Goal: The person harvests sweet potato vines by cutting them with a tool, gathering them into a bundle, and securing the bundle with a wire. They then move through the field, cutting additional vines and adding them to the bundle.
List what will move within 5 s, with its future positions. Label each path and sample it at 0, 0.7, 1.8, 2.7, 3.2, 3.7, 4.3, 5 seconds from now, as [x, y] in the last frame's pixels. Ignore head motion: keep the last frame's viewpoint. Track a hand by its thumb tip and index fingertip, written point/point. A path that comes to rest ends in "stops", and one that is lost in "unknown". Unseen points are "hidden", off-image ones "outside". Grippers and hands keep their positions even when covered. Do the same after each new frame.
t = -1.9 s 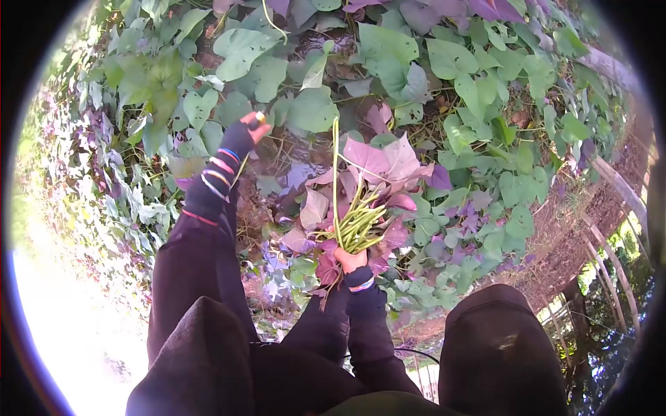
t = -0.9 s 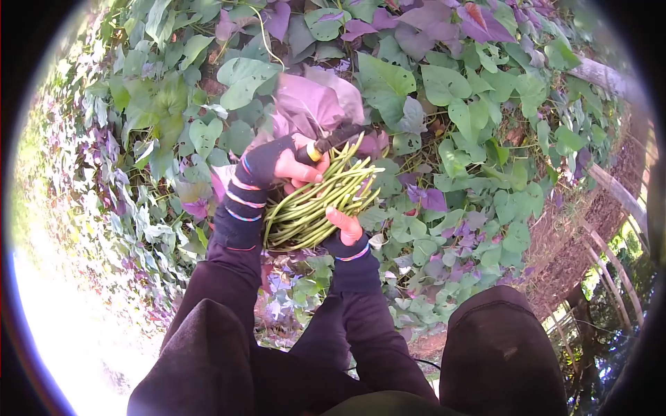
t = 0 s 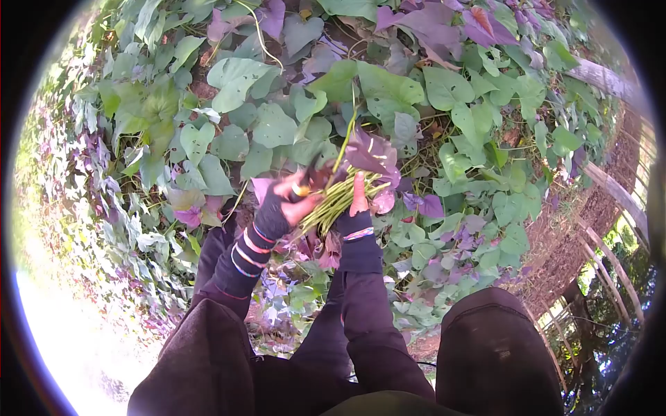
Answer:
bundle of purple-leaved sweet potato vines: [341, 196] [354, 244] [348, 238] [557, 297] [530, 312] [512, 327] [313, 312] [280, 375]
small knife with yellow-banded handle: [310, 179] hidden [277, 130] [210, 344] [280, 363] [287, 411] [379, 391] [352, 389]
left hand: [319, 195]/[317, 183] [340, 163]/[343, 151] [251, 176]/[257, 148] [220, 351]/[218, 343] [283, 370]/[287, 365] [295, 413]/[292, 411] [386, 393]/[379, 388] [361, 390]/[353, 387]
right hand: [355, 177]/[339, 177] [356, 259]/[355, 233] [354, 249]/[348, 218] [567, 295]/[571, 279] [549, 297]/[547, 293] [481, 326]/[483, 315] [362, 314]/[360, 299] [315, 372]/[316, 355]

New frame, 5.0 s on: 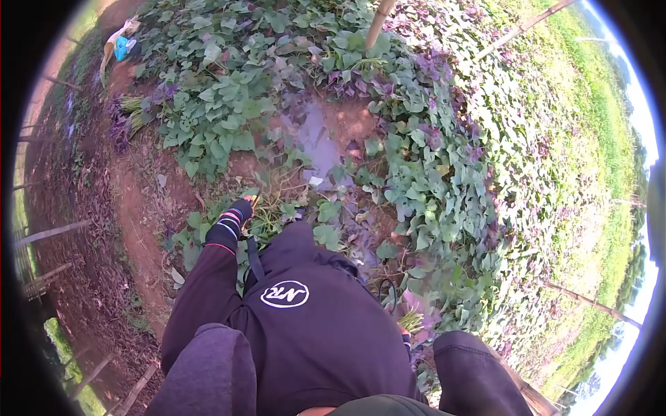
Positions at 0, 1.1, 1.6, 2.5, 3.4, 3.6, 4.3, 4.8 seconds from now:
bundle of purple-leaved sweet potato vines: [412, 320] [471, 131] [424, 74] [376, 75] [372, 88] [371, 88] [370, 92] [367, 84]
small knife with yellow-banded handle: [254, 200] [323, 127] hidden hidden hidden hidden hidden hidden
small bunch of cut vines: [356, 75] [356, 75] [356, 75] [356, 75] [356, 75] [369, 77] [372, 80] hidden
left hand: [249, 213]/[251, 199] [322, 134]/[318, 126] [292, 131]/[284, 123] [303, 88]/[304, 85] [364, 66]/[363, 66] [365, 66]/[360, 66] [371, 68]/[364, 65] [363, 69]/[358, 67]
right hand: [395, 320]/[395, 321] [488, 128]/[479, 127] [435, 65]/[427, 67] [385, 68]/[382, 71] [370, 83]/[370, 85] [369, 82]/[368, 86] [366, 85]/[366, 90] [369, 96]/[370, 98]

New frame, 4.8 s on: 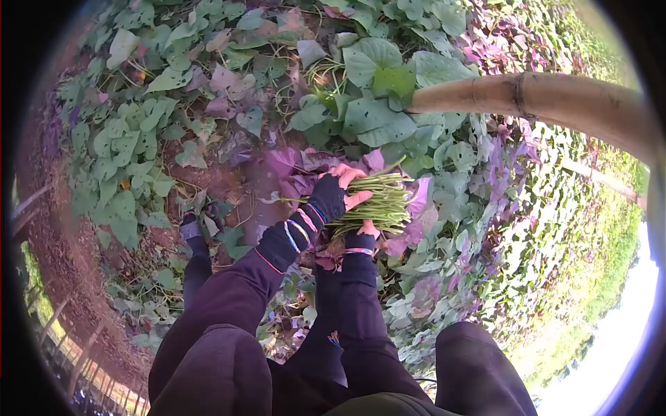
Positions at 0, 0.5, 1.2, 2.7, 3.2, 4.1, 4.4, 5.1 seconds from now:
bundle of purple-leaved sweet potato vines: [369, 203] [177, 284] hidden hidden hidden hidden hidden hidden
left hand: [370, 195]/[362, 175] [171, 362]/[103, 300] unknown
right hand: [365, 209]/[368, 207] [216, 292]/[220, 269] unknown

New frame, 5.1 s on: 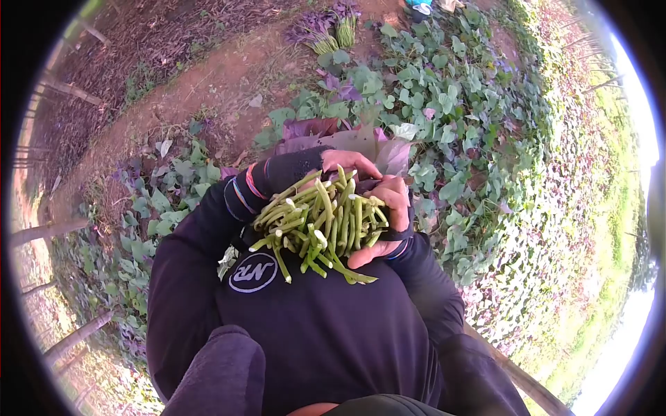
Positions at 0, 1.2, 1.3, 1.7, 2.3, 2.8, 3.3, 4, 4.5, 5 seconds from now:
bundle of purple-leaved sweet potato vines: [323, 216] [315, 211] [316, 215] [330, 217] [333, 205] [307, 134] [269, 170] [287, 181] [300, 192] [303, 194]
left hand: [343, 196]/[371, 178] [317, 201]/[340, 177] [314, 199]/[342, 167] [295, 160]/[296, 176] [282, 172]/[303, 183] [286, 81]/[301, 115] [264, 136]/[264, 154] [260, 196]/[277, 168] [275, 197]/[288, 179] [275, 196]/[297, 185]
right hand: [349, 265]/[374, 188] [357, 260]/[317, 191] [362, 259]/[327, 196] [362, 260]/[332, 205] [352, 245]/[338, 197] [285, 159]/[315, 140] [246, 200]/[263, 177] [259, 230]/[258, 199] [288, 189]/[279, 156] [318, 209]/[290, 173]

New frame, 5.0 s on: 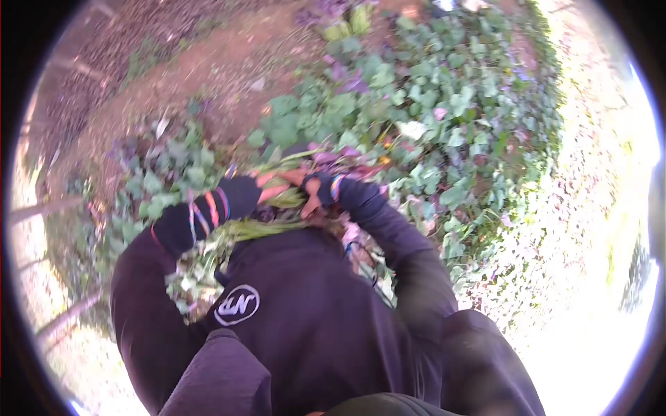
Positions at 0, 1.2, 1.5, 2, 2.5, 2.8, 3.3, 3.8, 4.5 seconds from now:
bundle of purple-leaved sweet potato vines: [291, 198] [286, 185] [279, 181] [276, 176] [278, 170] [283, 169] [288, 173] [289, 173] [295, 169]
left hand: [261, 197]/[285, 187] [283, 224]/[291, 214] [293, 223]/[284, 215] [288, 215]/[279, 205] [295, 214]/[285, 206] [296, 217]/[291, 201] [295, 216]/[289, 203] [297, 217]/[292, 204] [304, 212]/[297, 197]
right hand: [305, 216]/[278, 174] [305, 199]/[290, 157] [301, 191]/[290, 154] [297, 187]/[286, 154] [299, 183]/[293, 150] [302, 187]/[300, 153] [308, 187]/[301, 157] [302, 197]/[300, 158] [310, 183]/[302, 152]

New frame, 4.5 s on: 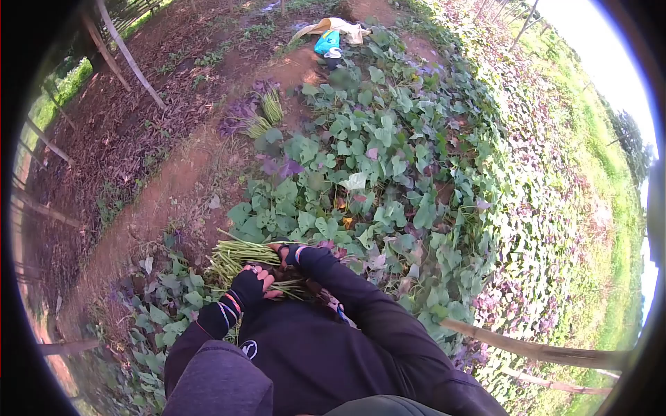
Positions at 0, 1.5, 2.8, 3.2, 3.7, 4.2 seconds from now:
bundle of purple-leaved sweet potato vines: [260, 262] [247, 277] [265, 290] [271, 288] [273, 284] [273, 280]
left hand: [279, 292]/[267, 283] [274, 277]/[264, 271] [248, 252]/[248, 254] [271, 245]/[266, 250] [276, 247]/[270, 244] [273, 249]/[269, 243]
right hand: [280, 268]/[263, 246] [257, 232]/[252, 222] [255, 252]/[258, 249] [261, 254]/[267, 243] [263, 253]/[269, 231] [255, 251]/[254, 247]

